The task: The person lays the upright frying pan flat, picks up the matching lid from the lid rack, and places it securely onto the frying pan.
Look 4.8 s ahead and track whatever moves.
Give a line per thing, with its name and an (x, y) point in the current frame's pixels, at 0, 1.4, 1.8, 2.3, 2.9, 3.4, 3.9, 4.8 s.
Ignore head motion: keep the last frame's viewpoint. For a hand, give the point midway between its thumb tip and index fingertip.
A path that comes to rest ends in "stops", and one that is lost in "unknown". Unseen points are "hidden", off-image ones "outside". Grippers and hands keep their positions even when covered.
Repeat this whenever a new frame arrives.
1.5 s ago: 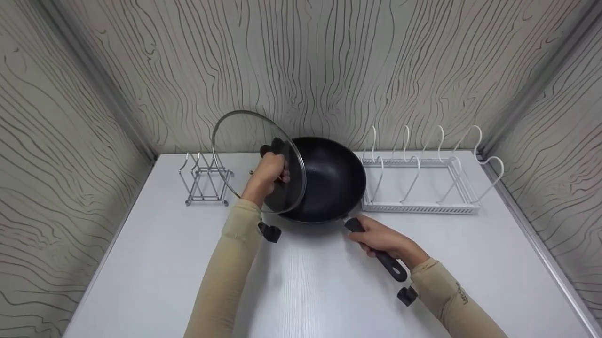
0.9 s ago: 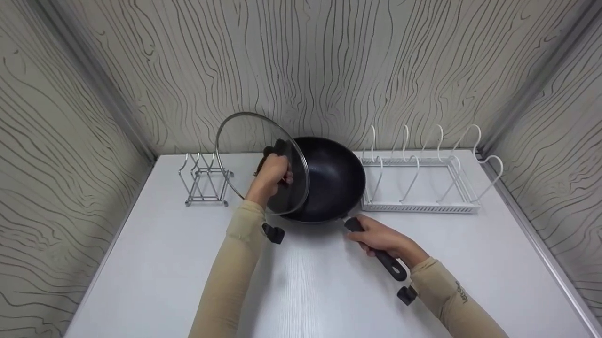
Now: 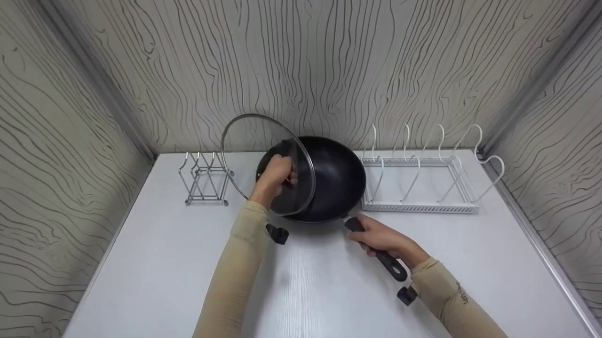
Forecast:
round glass pan lid with black handle: (268, 165) (275, 166) (277, 167) (278, 168) (280, 169) (281, 169) (284, 170) (288, 170)
left hand: (300, 173) (304, 174) (305, 174) (305, 176) (306, 175) (308, 175) stops

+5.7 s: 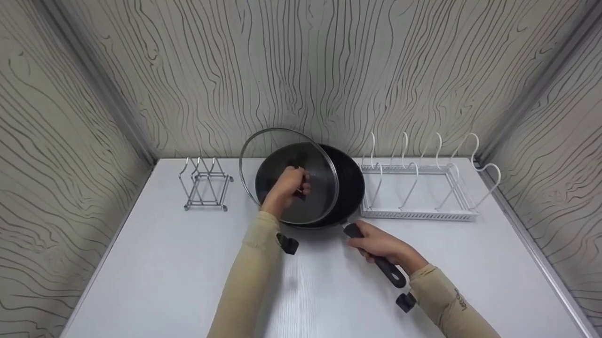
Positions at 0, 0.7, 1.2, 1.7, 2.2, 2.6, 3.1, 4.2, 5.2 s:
round glass pan lid with black handle: (289, 177) (291, 177) (292, 178) (293, 179) (294, 180) (294, 180) (296, 180) (300, 180) (302, 183)

